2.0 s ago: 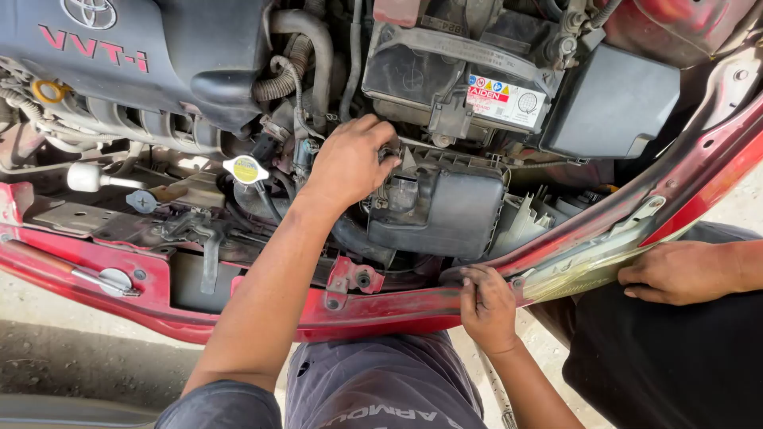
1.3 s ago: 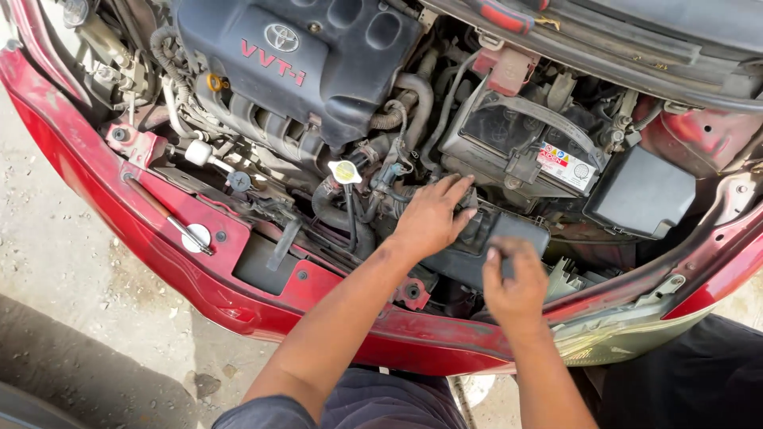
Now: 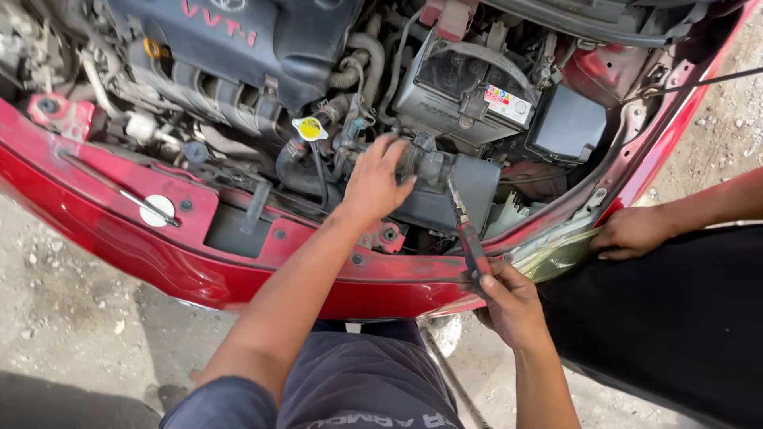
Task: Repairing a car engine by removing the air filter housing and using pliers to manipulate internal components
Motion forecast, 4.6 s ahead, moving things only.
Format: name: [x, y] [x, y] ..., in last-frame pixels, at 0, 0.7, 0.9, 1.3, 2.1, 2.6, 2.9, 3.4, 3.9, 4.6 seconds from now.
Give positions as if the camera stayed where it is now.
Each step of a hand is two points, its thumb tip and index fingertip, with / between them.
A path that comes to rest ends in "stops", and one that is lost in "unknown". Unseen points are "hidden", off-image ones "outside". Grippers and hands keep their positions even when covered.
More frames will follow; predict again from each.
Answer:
red-handled long-nose pliers: [469, 242] [490, 169] [484, 143] [468, 125] [457, 140] [463, 139] [455, 140] [442, 139] [450, 145] [461, 152]
black sensor connector with cable: hidden [425, 113] [423, 103] [422, 98] [423, 98] [422, 99] [421, 99] [418, 98] [424, 97] [423, 101]
left hand: [410, 181]/[406, 142] [428, 114]/[414, 117] [432, 105]/[415, 115] [427, 99]/[415, 113] stops
right hand: [485, 279]/[482, 274] [518, 207]/[521, 194] [511, 166]/[511, 156] [482, 143]/[488, 125] [469, 152]/[481, 151] [477, 151]/[488, 145] [469, 144]/[481, 140] [455, 142]/[467, 136] [448, 145]/[459, 128] [474, 159]/[484, 153]

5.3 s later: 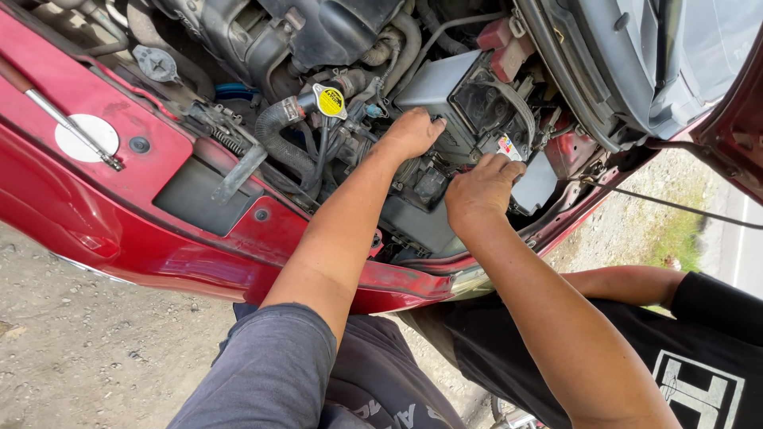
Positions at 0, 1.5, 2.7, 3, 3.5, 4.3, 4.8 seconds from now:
red-handled long-nose pliers: [453, 175] [460, 182] [471, 174] [459, 167] [472, 159] [471, 155] [453, 160]
black sensor connector with cable: [438, 120] [436, 118] [429, 136] stops
left hand: [446, 120]/[426, 124] [443, 120]/[423, 126] [424, 149]/[427, 133] stops
right hand: [472, 191]/[482, 186] [478, 204]/[483, 200] [481, 191]/[491, 185] [488, 181]/[492, 178] [492, 179]/[496, 170] [497, 178]/[495, 167] [462, 177]/[468, 179]

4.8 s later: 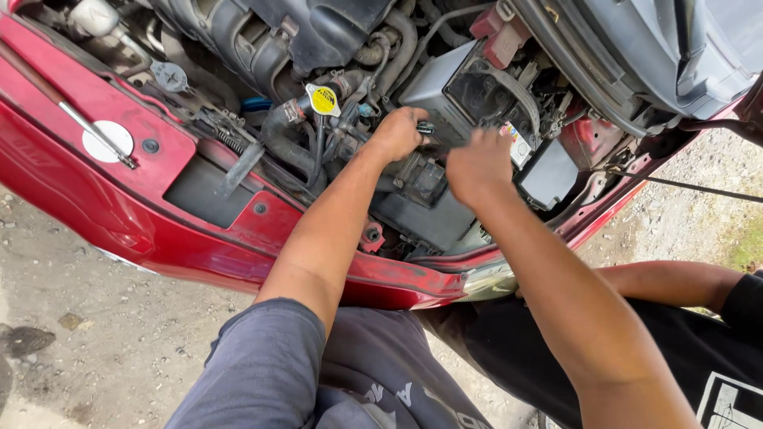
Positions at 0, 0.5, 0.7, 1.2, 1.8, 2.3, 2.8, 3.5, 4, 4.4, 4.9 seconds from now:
red-handled long-nose pliers: [448, 150] [476, 198] [470, 252] [412, 253] [231, 292] [338, 271] [460, 50] [496, 3] outside outside outside
black sensor connector with cable: [424, 126] [411, 87] [423, 42] [419, 51] stops
left hand: [426, 139]/[427, 124] [415, 95]/[404, 84] [425, 102]/[400, 64] [429, 254]/[418, 237] [268, 286]/[241, 284] [350, 275]/[346, 275] [246, 322]/[245, 318] [188, 357]/[178, 355] [187, 366]/[179, 365] [344, 283]/[335, 274] [422, 210]/[389, 189]
right hand: [458, 167]/[466, 169] [482, 241]/[489, 221] [461, 284]/[464, 280] [413, 294]/[418, 283] [404, 326]/[396, 311] [340, 324]/[368, 275] [461, 103]/[503, 58] [516, 36]/outside [522, 15]/outside [513, 208]/[512, 203] [503, 217]/[481, 219]

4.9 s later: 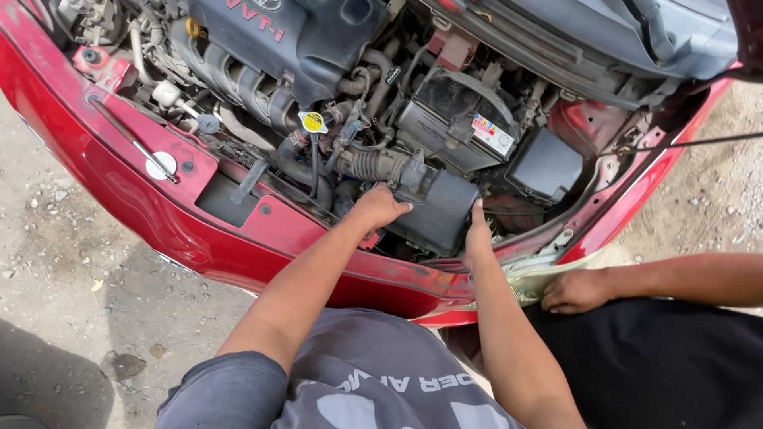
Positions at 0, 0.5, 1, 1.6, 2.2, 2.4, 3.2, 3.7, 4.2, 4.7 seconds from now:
black air filter housing cover with intake hose: [424, 198] [428, 196] [434, 198] [487, 240] [415, 235] [324, 245] outside outside outside outside
left hand: [411, 205]/[386, 194] [408, 196]/[384, 188] [413, 188]/[389, 190] [467, 251]/[444, 227] [290, 245]/[282, 219] [235, 253]/[246, 243] outside outside outside outside
right hand: [477, 195]/[469, 208] [484, 191]/[469, 203] [496, 195]/[487, 208] [573, 278]/[552, 279] [422, 231]/[399, 233] [375, 214]/[349, 213] [343, 310]/[340, 312] [350, 382]/[345, 387] [327, 376]/[322, 381] [323, 378]/[318, 384]

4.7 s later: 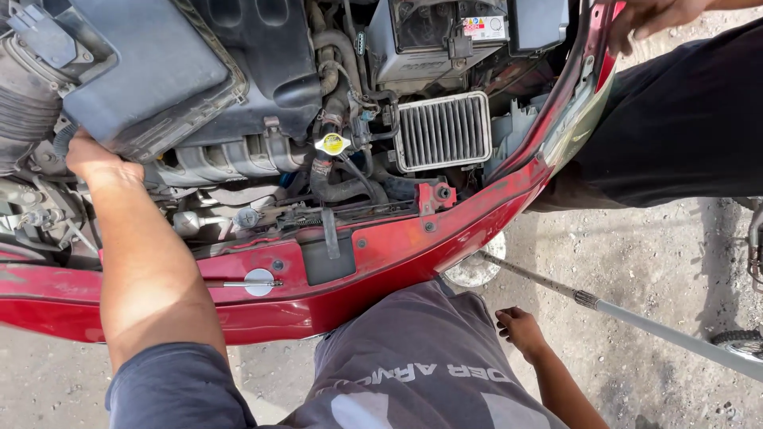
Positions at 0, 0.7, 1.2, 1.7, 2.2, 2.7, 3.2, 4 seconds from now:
black air filter housing cover with intake hose: [119, 74] [165, 114] stops
rectangular pleated air filter: [442, 131] [442, 131] [440, 135] [446, 132] [441, 130] [511, 112] [724, 36] [665, 13]
left hand: [87, 140]/[93, 107] [76, 301]/[98, 316] unknown
right hand: [498, 312]/[496, 318] [491, 245]/[505, 260] [472, 132]/[493, 114] [481, 124]/[495, 116] [472, 120]/[471, 112] [547, 101]/[547, 98] [709, 82]/[744, 72] [674, 60]/[698, 41]

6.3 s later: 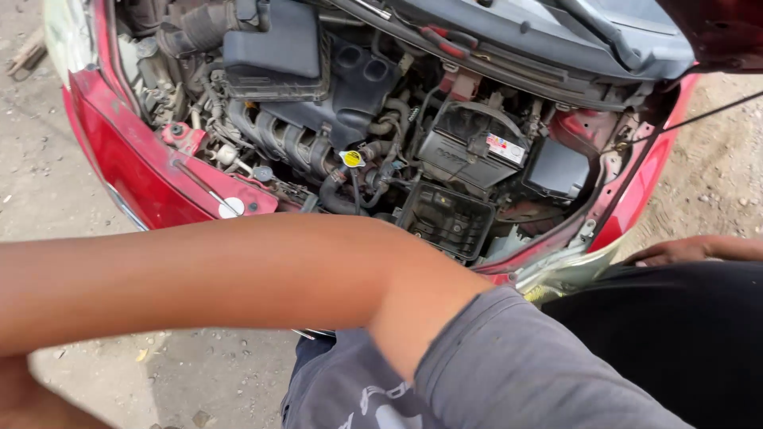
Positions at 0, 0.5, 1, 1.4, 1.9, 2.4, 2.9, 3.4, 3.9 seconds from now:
right hand: [272, 336]/[265, 315] [599, 418]/[586, 401] [266, 358]/[248, 330] [539, 256]/[538, 252] [511, 253]/[512, 248] stops

